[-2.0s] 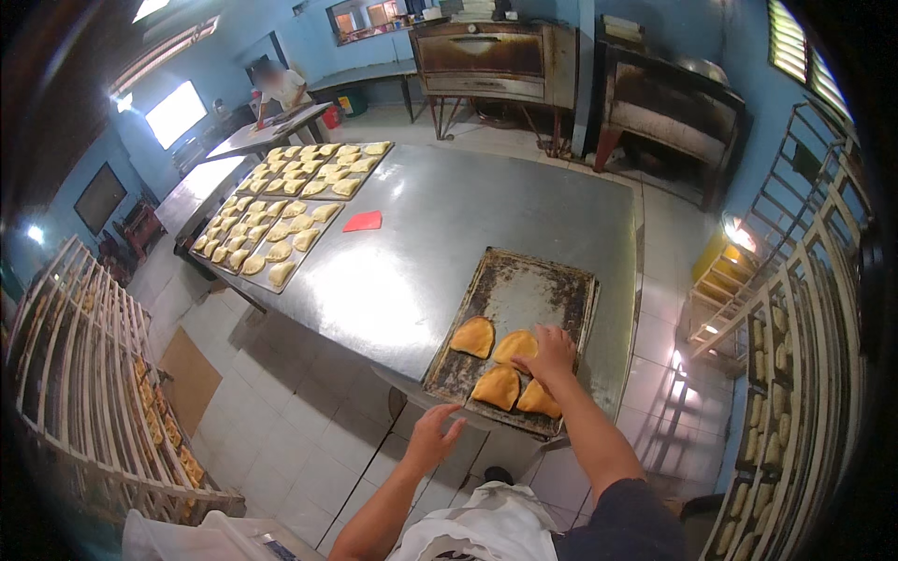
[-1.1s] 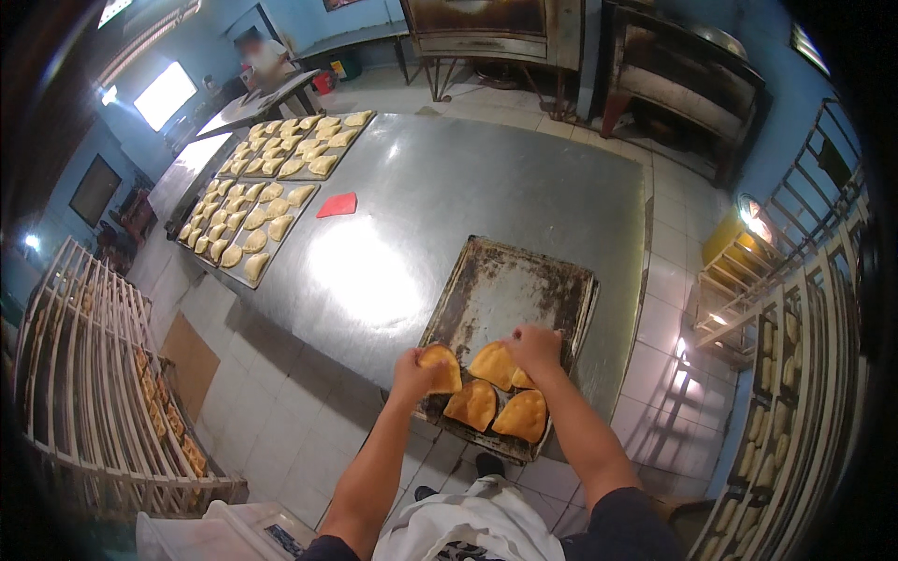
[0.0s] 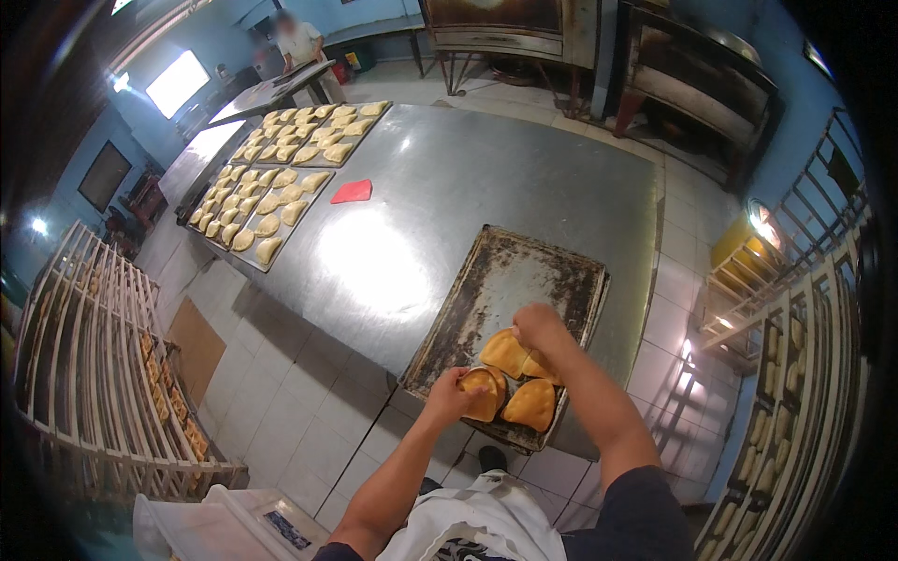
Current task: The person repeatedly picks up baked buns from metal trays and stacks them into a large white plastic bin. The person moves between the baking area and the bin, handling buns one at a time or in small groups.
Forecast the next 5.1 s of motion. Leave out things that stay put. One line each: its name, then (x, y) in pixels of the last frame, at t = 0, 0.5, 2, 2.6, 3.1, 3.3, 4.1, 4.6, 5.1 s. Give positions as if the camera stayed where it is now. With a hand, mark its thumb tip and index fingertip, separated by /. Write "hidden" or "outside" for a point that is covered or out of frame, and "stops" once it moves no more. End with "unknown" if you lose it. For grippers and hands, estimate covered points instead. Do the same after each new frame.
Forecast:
golden baked bun: (478, 393) (477, 393) (328, 491) outside (166, 531) (183, 524) (173, 527) (173, 527) hidden
golden baked bun: (491, 387) (489, 387) (331, 488) outside (164, 532) (183, 524) (173, 527) (173, 527) hidden
golden baked bun: (505, 352) (503, 351) (343, 479) outside (162, 529) (182, 523) (172, 524) (172, 524) hidden
left hand: (486, 388)/(471, 376) (483, 388)/(469, 376) (307, 475)/(322, 468) outside outside outside outside (224, 492)/(228, 492) (242, 488)/(250, 493)
right hand: (516, 333)/(523, 328) (504, 345)/(519, 326) (308, 462)/(312, 465) outside (168, 534)/(156, 526) (181, 521)/(174, 518) (297, 512)/(304, 497) (317, 445)/(329, 440) (262, 376)/(268, 375)

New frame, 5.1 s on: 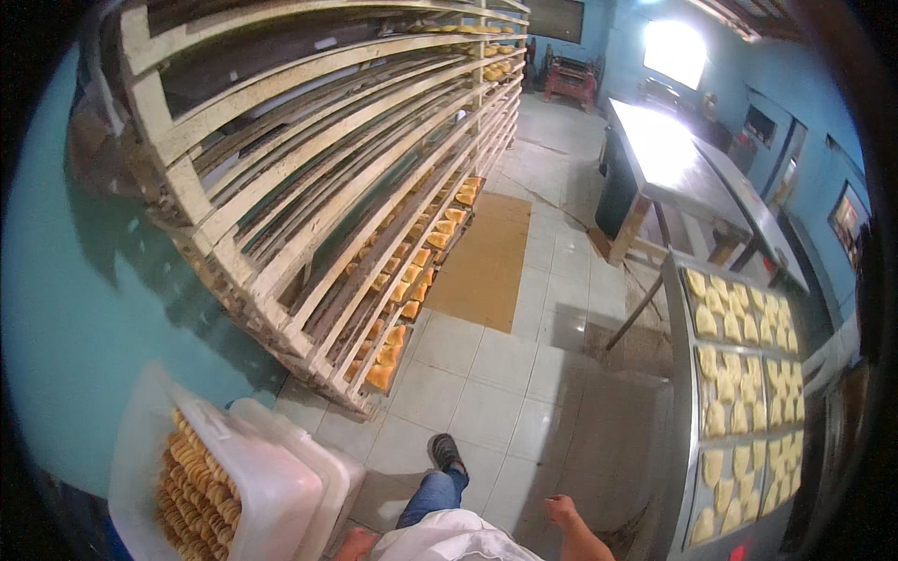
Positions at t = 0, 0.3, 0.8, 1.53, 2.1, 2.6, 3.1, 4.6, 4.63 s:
metal baking tray: hidden hidden (447, 224) (455, 228) (502, 262) (569, 334) outside hidden hidden
metal baking tray: hidden hidden (412, 279) (415, 289) (404, 325) (427, 346) (513, 498) outside outside
golden baked bun: hidden hidden hidden hidden (510, 242) (589, 300) outside hidden hidden
golden baked bun: hidden hidden hidden hidden (502, 271) (565, 334) outside hidden hidden
golden baked bun: hidden hidden hidden hidden (523, 258) (597, 328) hidden hidden hidden
golden baked bun: hidden hidden hidden hidden (539, 275) (604, 365) hidden hidden hidden
golden baked bun: hidden hidden hidden hidden (504, 331) (524, 421) hidden hidden hidden
golden baked bun: hidden hidden hidden hidden (535, 314) (573, 415) hidden hidden hidden
golden baked bun: hidden hidden hidden hidden (562, 296) (618, 411) hidden hidden hidden
left hand: (379, 530)/(376, 535) (386, 435)/(384, 444) (412, 319)/(414, 322) (407, 324)/(407, 324) (411, 389)/(412, 385) (388, 411)/(397, 404) (419, 502)/(445, 492) unknown
right hand: (541, 502)/(542, 503) (530, 453)/(528, 450) (519, 336)/(519, 338) (471, 268)/(467, 267) (543, 322)/(538, 321) (577, 432)/(572, 423) outside unknown

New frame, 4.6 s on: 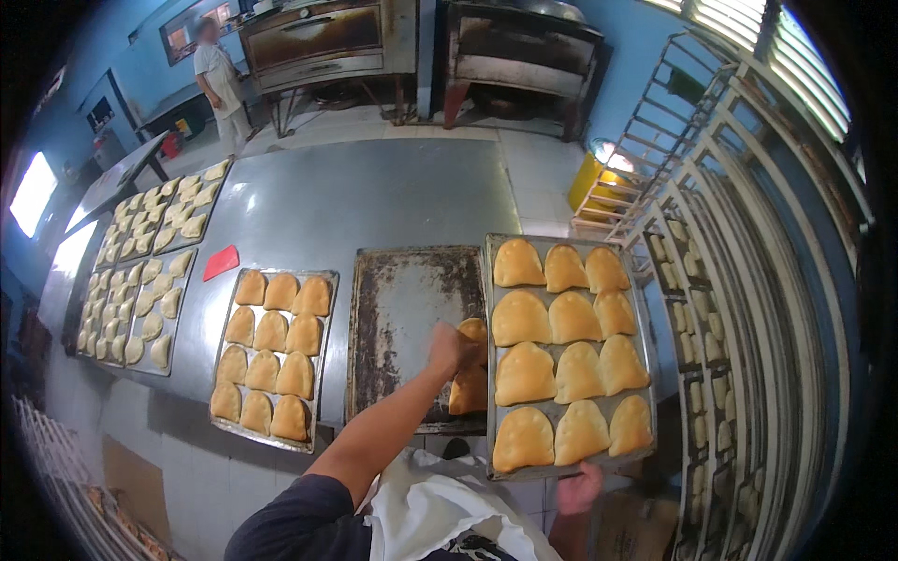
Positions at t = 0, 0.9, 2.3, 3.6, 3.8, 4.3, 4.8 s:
metal baking tray: (567, 353) (496, 342) (432, 364) stops
pair of golden baked buns: (471, 342) (381, 404) outside hidden hidden hidden outside
golden baked bun: (606, 271) (535, 262) hidden hidden hidden hidden hidden
golden baked bun: (574, 318) (502, 309) hidden hidden hidden hidden hidden
golden baked bun: (615, 314) (550, 304) hidden hidden hidden hidden hidden
golden baked bun: (623, 365) (558, 356) hidden hidden hidden hidden hidden
golden baked bun: (523, 439) (445, 434) hidden hidden hidden hidden hidden
golden baked bun: (581, 432) (511, 427) hidden hidden hidden hidden hidden
golden baked bun: (631, 425) (576, 418) hidden hidden hidden hidden hidden
left hand: (477, 343)/(454, 333) (417, 380)/(406, 370) (306, 528)/(309, 495) unknown
right hand: (582, 467)/(590, 437) (532, 460)/(534, 426) (333, 310)/(321, 261) unknown

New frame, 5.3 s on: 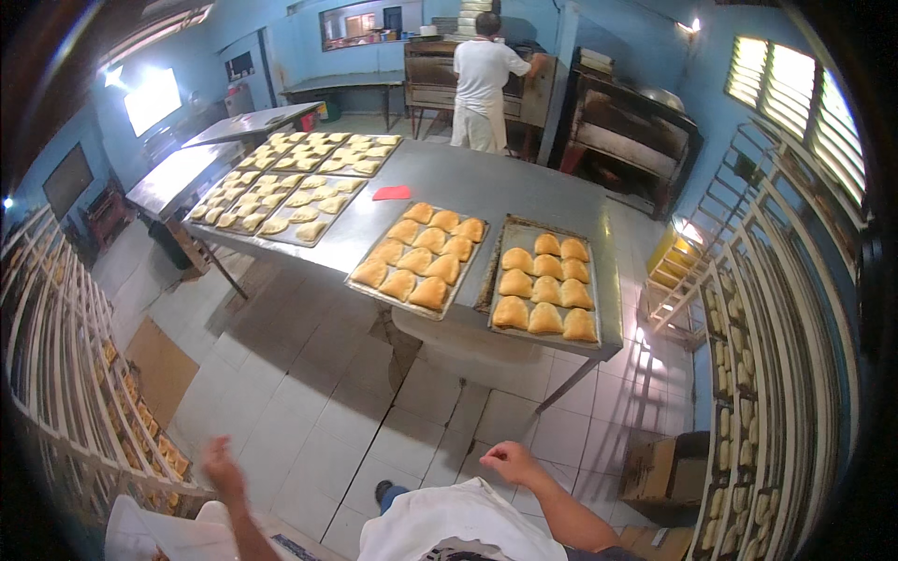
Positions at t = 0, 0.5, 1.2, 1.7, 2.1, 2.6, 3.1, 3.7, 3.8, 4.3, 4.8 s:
stack of golden baked buns: (516, 261) (516, 261) (523, 266) (502, 237) (548, 252) (547, 235) (554, 232) stops
golden baked bun: (574, 250) (574, 250) (574, 250) (574, 250) (574, 256) (597, 251) (548, 236) stops
golden baked bun: (547, 266) (547, 266) (547, 266) (547, 266) (547, 266) (547, 266) (554, 267) (547, 251) (532, 251) (520, 287) (514, 265)
golden baked bun: (575, 271) (575, 271) (575, 271) (575, 271) (575, 271) (575, 271) (575, 271) (591, 271) (601, 274) (549, 298) (549, 301)
left hand: (219, 444)/(222, 439) (510, 291)/(505, 283) (519, 274)/(509, 264) (498, 238)/(491, 238) (539, 251)/(528, 252) (536, 238)/(529, 240) (541, 277)/(528, 280) (534, 259)/(529, 262) (517, 261)/(513, 264) (509, 293)/(496, 295) (501, 275)/(494, 279)
right hand: (482, 463)/(487, 461) (533, 382)/(535, 369) (516, 307)/(517, 292) (538, 284)/(539, 268) (570, 260)/(582, 254) (598, 252)/(602, 252) (546, 238)/(554, 231) (598, 267)/(602, 270) (606, 270)/(608, 270) (548, 293)/(553, 286) (562, 292)/(570, 285)

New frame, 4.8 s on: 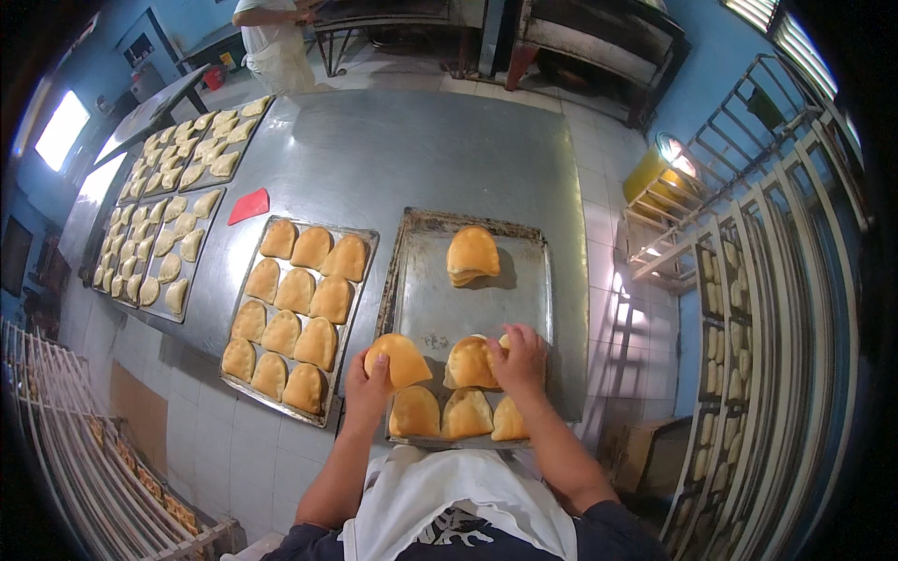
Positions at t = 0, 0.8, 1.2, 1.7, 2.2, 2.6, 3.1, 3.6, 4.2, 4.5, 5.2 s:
stack of golden baked buns: (473, 257) (473, 257) (473, 257) (473, 257) (477, 242) (484, 253) (354, 481) outside hidden outside outside
golden baked bun: (397, 360) (481, 362) (466, 337) (466, 335) (481, 229) hidden hidden hidden hidden hidden hidden
golden baked bun: (516, 353) (523, 366) (546, 349) (474, 330) (482, 218) hidden hidden hidden hidden hidden hidden
left hand: (388, 356)/(384, 350) (474, 356)/(458, 347) (462, 324)/(448, 315) (457, 308)/(457, 314) (467, 210)/(472, 213) (430, 240)/(441, 258) (308, 499)/(331, 478) outside unknown
right hand: (491, 346)/(506, 328) (511, 363)/(524, 348) (554, 337)/(559, 327) (474, 326)/(479, 319) (481, 234)/(485, 231) (509, 252)/(480, 252) (377, 479)/(339, 465) outside outside outside outside

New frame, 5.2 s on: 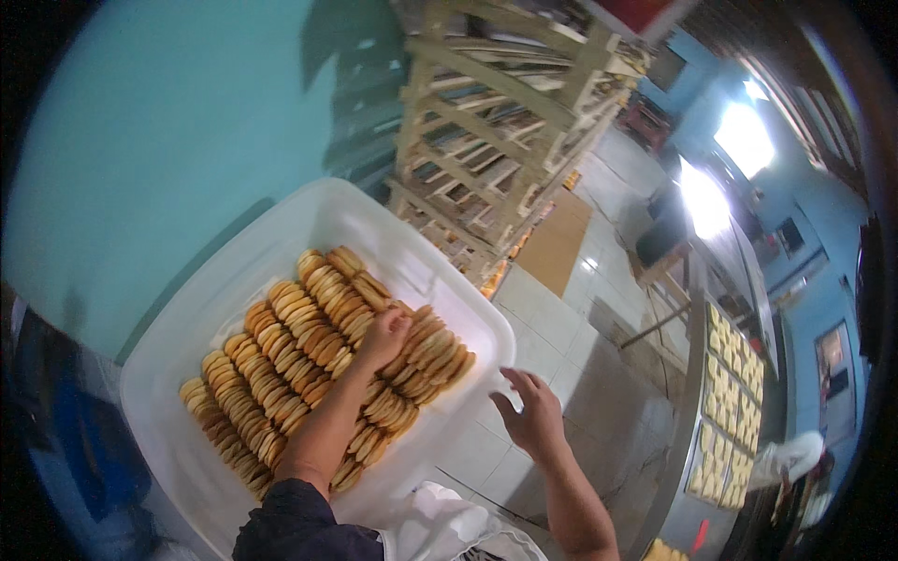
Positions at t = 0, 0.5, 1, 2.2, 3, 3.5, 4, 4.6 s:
left hand: (406, 321)/(400, 313) (597, 491)/(606, 478) outside outside outside/(684, 557) outside/(673, 558) outside outside
right hand: (497, 397)/(506, 371) outside outside outside outside outside outside outside

